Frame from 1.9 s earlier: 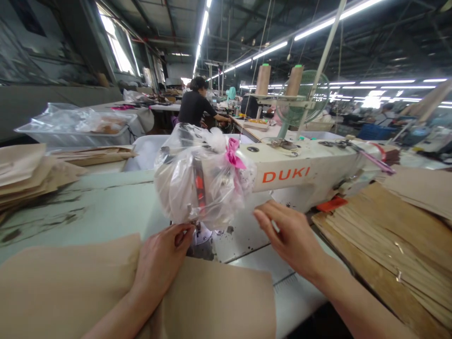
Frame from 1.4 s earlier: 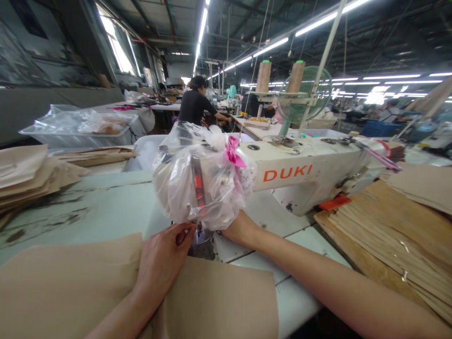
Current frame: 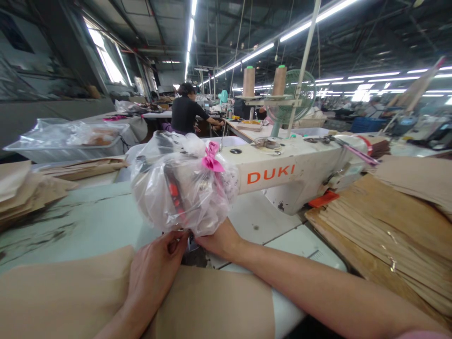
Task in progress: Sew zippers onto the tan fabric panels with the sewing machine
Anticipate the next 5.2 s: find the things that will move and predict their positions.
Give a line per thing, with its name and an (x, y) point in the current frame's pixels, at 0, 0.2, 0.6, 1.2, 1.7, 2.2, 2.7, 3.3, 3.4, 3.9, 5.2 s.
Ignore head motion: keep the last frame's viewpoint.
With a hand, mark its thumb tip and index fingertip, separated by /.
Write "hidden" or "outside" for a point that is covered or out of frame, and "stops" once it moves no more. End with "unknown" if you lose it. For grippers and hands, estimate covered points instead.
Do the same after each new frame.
right hand: (197, 235)/(194, 232) (199, 231)/(197, 227) (202, 227)/(201, 224) (203, 227)/(202, 226) (198, 233)/(196, 228) stops

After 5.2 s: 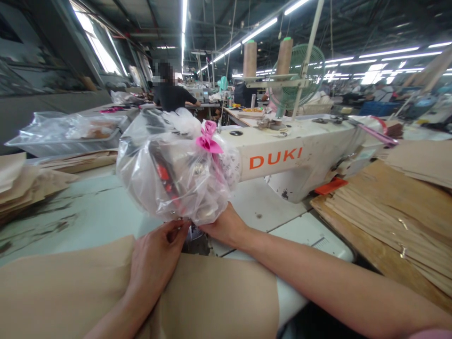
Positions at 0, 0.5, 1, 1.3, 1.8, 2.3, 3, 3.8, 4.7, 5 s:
left hand: (184, 224)/(184, 231) (184, 224)/(184, 231) (183, 226)/(183, 232) (184, 232)/(190, 229) (194, 227)/(195, 230) (186, 225)/(188, 228) (185, 225)/(185, 230) (186, 224)/(186, 227) stops
right hand: (199, 222)/(195, 216) (198, 224)/(194, 217) (205, 220)/(206, 228) (195, 222)/(197, 232) (202, 229)/(203, 236) (210, 218)/(206, 225) (210, 218)/(206, 224) (201, 220)/(201, 217) (197, 221)/(191, 217) (197, 223)/(192, 218)

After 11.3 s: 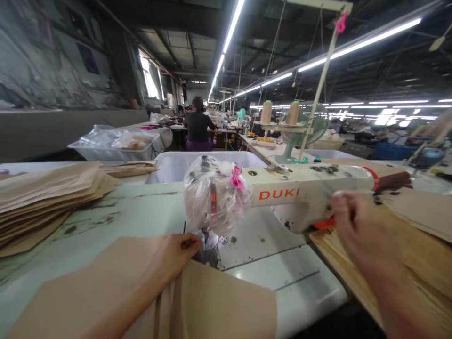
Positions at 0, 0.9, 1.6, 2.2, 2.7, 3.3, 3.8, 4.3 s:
pink thread snips: (338, 200) (358, 180) stops
left hand: (202, 241)/(201, 248) (202, 236)/(200, 238) (203, 238)/(201, 239) (202, 237)/(196, 246) (202, 238)/(196, 243) stops
right hand: (332, 199)/(330, 199) (235, 262)/(232, 300) unknown

